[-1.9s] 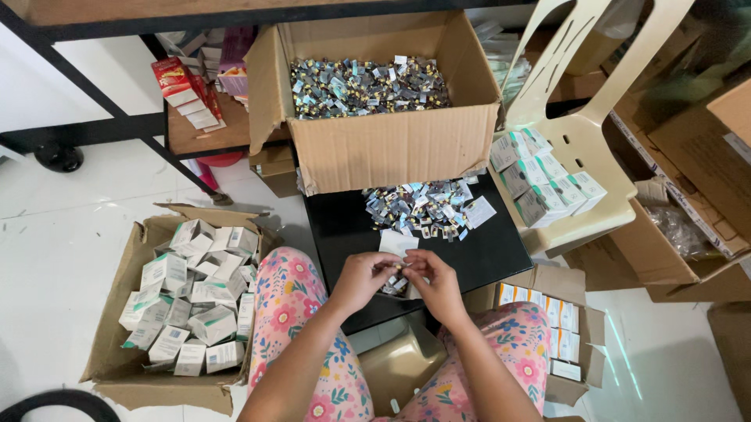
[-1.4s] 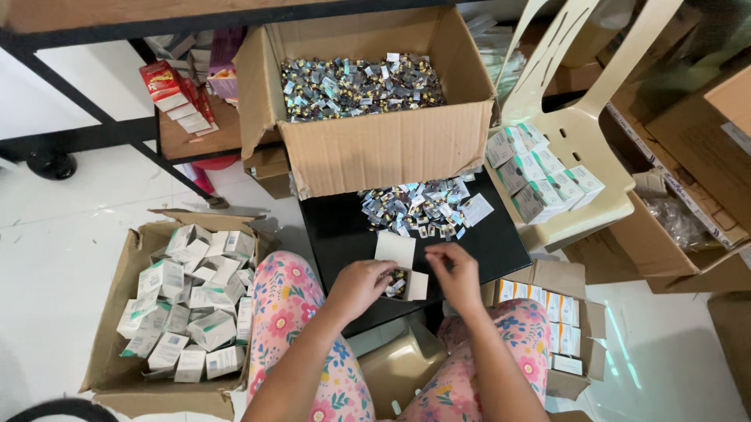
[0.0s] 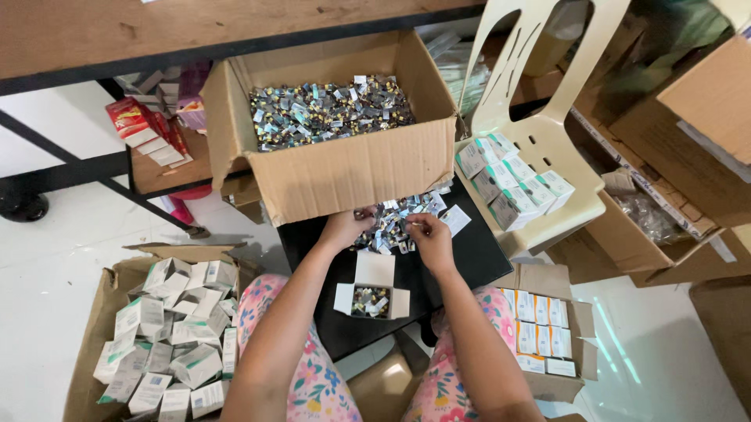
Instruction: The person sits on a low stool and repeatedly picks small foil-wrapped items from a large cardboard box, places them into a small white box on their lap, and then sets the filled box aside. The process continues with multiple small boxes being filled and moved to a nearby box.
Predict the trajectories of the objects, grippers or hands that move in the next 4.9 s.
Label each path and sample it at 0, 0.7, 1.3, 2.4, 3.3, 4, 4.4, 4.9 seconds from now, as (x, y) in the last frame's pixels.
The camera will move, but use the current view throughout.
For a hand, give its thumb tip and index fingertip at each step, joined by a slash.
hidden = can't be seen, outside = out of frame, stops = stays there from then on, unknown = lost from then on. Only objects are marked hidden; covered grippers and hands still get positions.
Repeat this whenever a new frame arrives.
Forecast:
small foil-wrapped item: (361, 216) (354, 272) (359, 280) (374, 296) hidden hidden hidden hidden
small foil-wrapped item: (412, 224) (377, 297) hidden hidden hidden hidden hidden hidden
small foil-wrapped item: hidden hidden hidden hidden hidden (381, 227) (353, 263) (354, 262)
small foil-wrapped item: hidden hidden hidden hidden hidden (415, 229) (388, 277) (384, 284)
left hand: (375, 219)/(374, 207) (352, 275)/(351, 265) (361, 285)/(360, 273) (367, 301)/(369, 291) (393, 237)/(395, 217) (389, 231)/(391, 224) (352, 271)/(354, 261) (352, 269)/(353, 259)
right hand: (408, 227)/(409, 220) (380, 303)/(375, 288) (393, 281)/(393, 272) (392, 300)/(394, 286) (411, 234)/(412, 220) (415, 232)/(414, 225) (391, 280)/(389, 270) (379, 288)/(383, 275)

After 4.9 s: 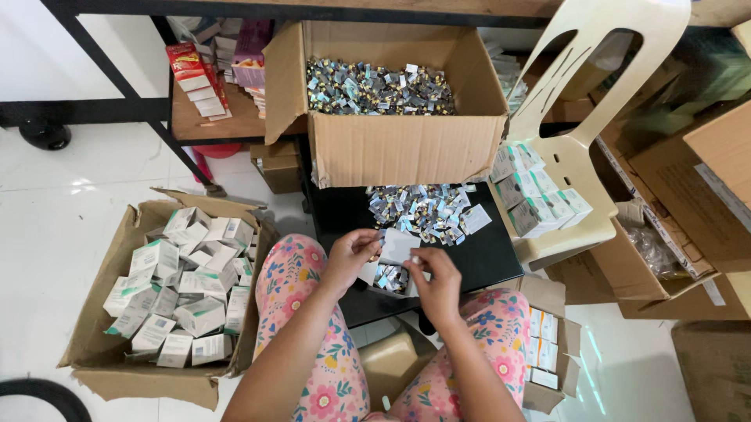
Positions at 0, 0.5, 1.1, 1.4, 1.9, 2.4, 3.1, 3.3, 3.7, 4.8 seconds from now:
small foil-wrapped item: (380, 238) (380, 240) (381, 239) (383, 245) (385, 248) (388, 253) (384, 246) (401, 262) hidden hidden
small foil-wrapped item: (414, 259) (399, 268) hidden hidden hidden hidden hidden hidden hidden hidden
left hand: (378, 244)/(380, 236) (377, 244)/(379, 235) (377, 245)/(379, 236) (380, 252)/(383, 240) (384, 256)/(386, 239) (391, 259)/(394, 240) (385, 248)/(386, 236) (401, 261)/(403, 251) (389, 222)/(390, 210) (389, 202)/(391, 194)
right hand: (409, 262)/(415, 250) (405, 270)/(402, 262) (396, 282)/(397, 278) (408, 262)/(405, 254) (407, 274)/(408, 256) (415, 261)/(415, 257) (392, 274)/(395, 268) (431, 242)/(436, 239) (449, 223)/(448, 217) (439, 212)/(440, 206)

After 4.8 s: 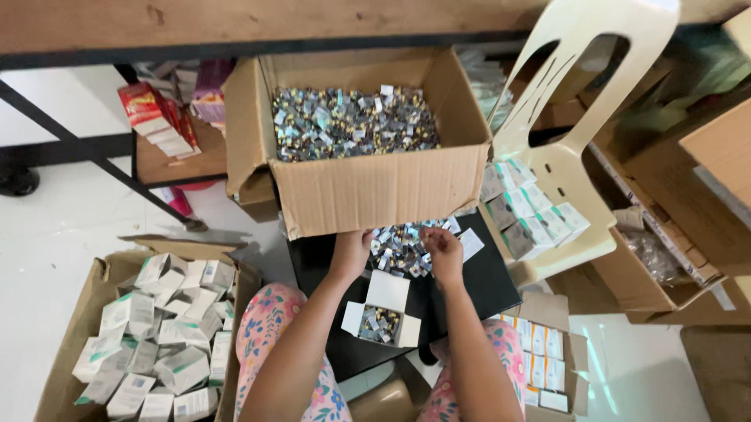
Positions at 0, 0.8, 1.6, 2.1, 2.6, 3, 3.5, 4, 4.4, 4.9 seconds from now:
small foil-wrapped item: (372, 237) (360, 279) (362, 282) (370, 293) hidden hidden hidden hidden hidden hidden
small foil-wrapped item: hidden hidden hidden hidden hidden hidden hidden (378, 256) (365, 276) (374, 295)
small foil-wrapped item: hidden hidden hidden hidden hidden hidden (422, 233) (420, 291) (398, 310) (391, 310)
left hand: (372, 233)/(374, 225) (357, 286)/(357, 273) (360, 287)/(360, 275) (369, 293)/(370, 282) (381, 249)/(385, 239) (387, 221)/(380, 207) (378, 221)/(372, 210) (382, 261)/(383, 254) (361, 284)/(362, 276) (370, 298)/(373, 291)
right hand: (425, 238)/(426, 231) (394, 308)/(399, 296) (392, 296)/(388, 289) (406, 304)/(406, 296) (422, 232)/(422, 226) (405, 234)/(405, 229) (418, 235)/(417, 232) (422, 287)/(422, 283) (399, 311)/(399, 302) (395, 312)/(396, 303)

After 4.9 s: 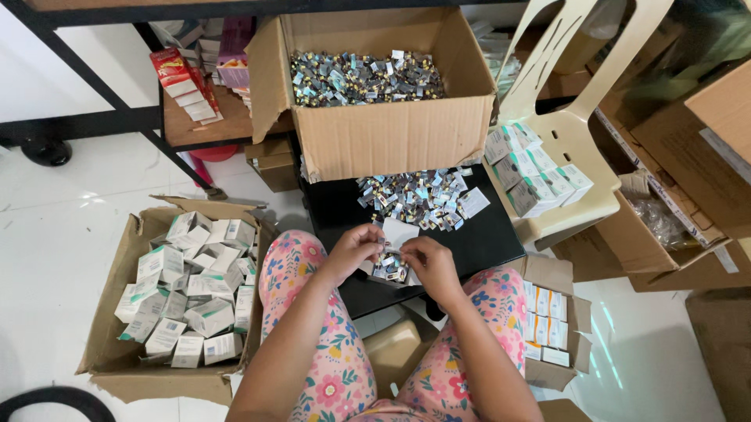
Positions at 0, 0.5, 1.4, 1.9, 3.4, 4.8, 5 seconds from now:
small foil-wrapped item: hidden hidden hidden hidden (375, 230) (390, 258) hidden
left hand: (380, 247)/(383, 241) (385, 255)/(388, 248) (385, 193)/(386, 185) (385, 183)/(384, 175) (377, 233)/(379, 228) (388, 268)/(390, 256) (383, 226)/(383, 220)
right hand: (404, 258)/(405, 249) (408, 251)/(408, 245) (433, 194)/(430, 185) (409, 199)/(415, 201) (415, 245)/(413, 233) (425, 239)/(424, 233) (431, 218)/(434, 211)

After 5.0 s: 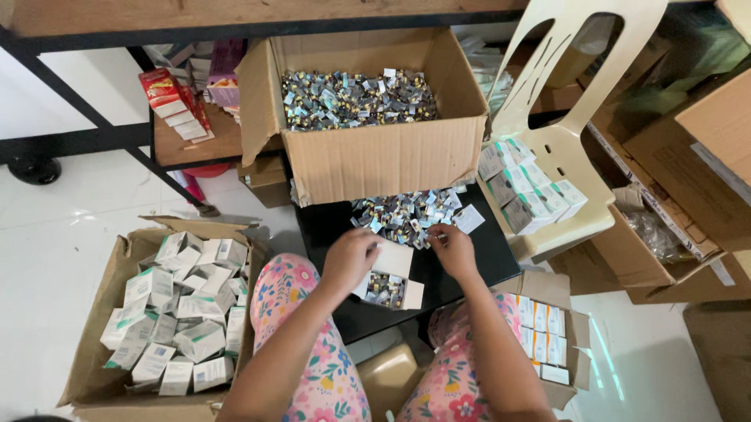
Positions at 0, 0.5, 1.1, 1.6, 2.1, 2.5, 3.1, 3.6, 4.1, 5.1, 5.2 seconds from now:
small foil-wrapped item: hidden hidden (371, 220) (370, 247) (372, 249) (369, 248) (372, 253) (379, 263) (374, 260) (381, 269) (383, 271)
small foil-wrapped item: hidden hidden (411, 247) (389, 276) (388, 276) (380, 275) hidden hidden hidden hidden hidden
left hand: (379, 250)/(380, 243) (376, 228)/(379, 222) (367, 217)/(368, 212) (364, 250)/(366, 244) (364, 250)/(366, 244) (363, 249)/(365, 243) (365, 251)/(368, 246) (378, 261)/(377, 255) (374, 257)/(372, 253) (388, 270)/(383, 266) (389, 273)/(383, 267)
right hand: (429, 239)/(431, 231) (414, 225)/(412, 222) (416, 249)/(415, 243) (393, 278)/(388, 271) (391, 278)/(389, 271) (383, 278)/(382, 268) (392, 275)/(391, 261) (397, 279)/(395, 270) (379, 298)/(377, 286) (409, 272)/(408, 262) (408, 270)/(409, 262)

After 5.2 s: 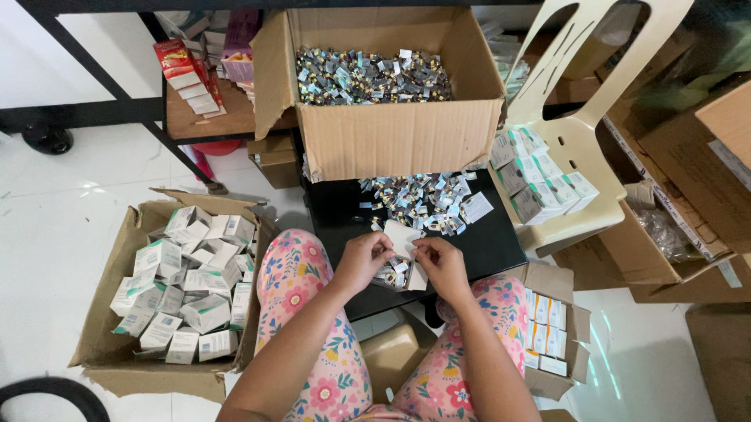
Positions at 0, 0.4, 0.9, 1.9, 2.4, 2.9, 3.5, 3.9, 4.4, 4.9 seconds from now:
small white and green carton: (397, 268) (397, 268) (398, 270) (393, 263) (397, 266) (396, 265) (402, 262) (405, 264) (407, 266) (423, 265)
left hand: (394, 254)/(389, 248) (373, 235)/(373, 228) (395, 257)/(394, 252) (384, 251)/(387, 243) (382, 263)/(383, 238) (383, 275)/(387, 260) (389, 282)/(393, 257) (393, 292)/(397, 258) (397, 287)/(395, 253) (393, 283)/(396, 246)
right hand: (414, 252)/(415, 243) (425, 250)/(429, 243) (415, 267)/(426, 271) (410, 264)/(410, 262) (416, 248)/(415, 244) (406, 281)/(402, 272) (415, 277)/(409, 268) (416, 275)/(408, 266) (423, 266)/(417, 251) (414, 286)/(409, 253)

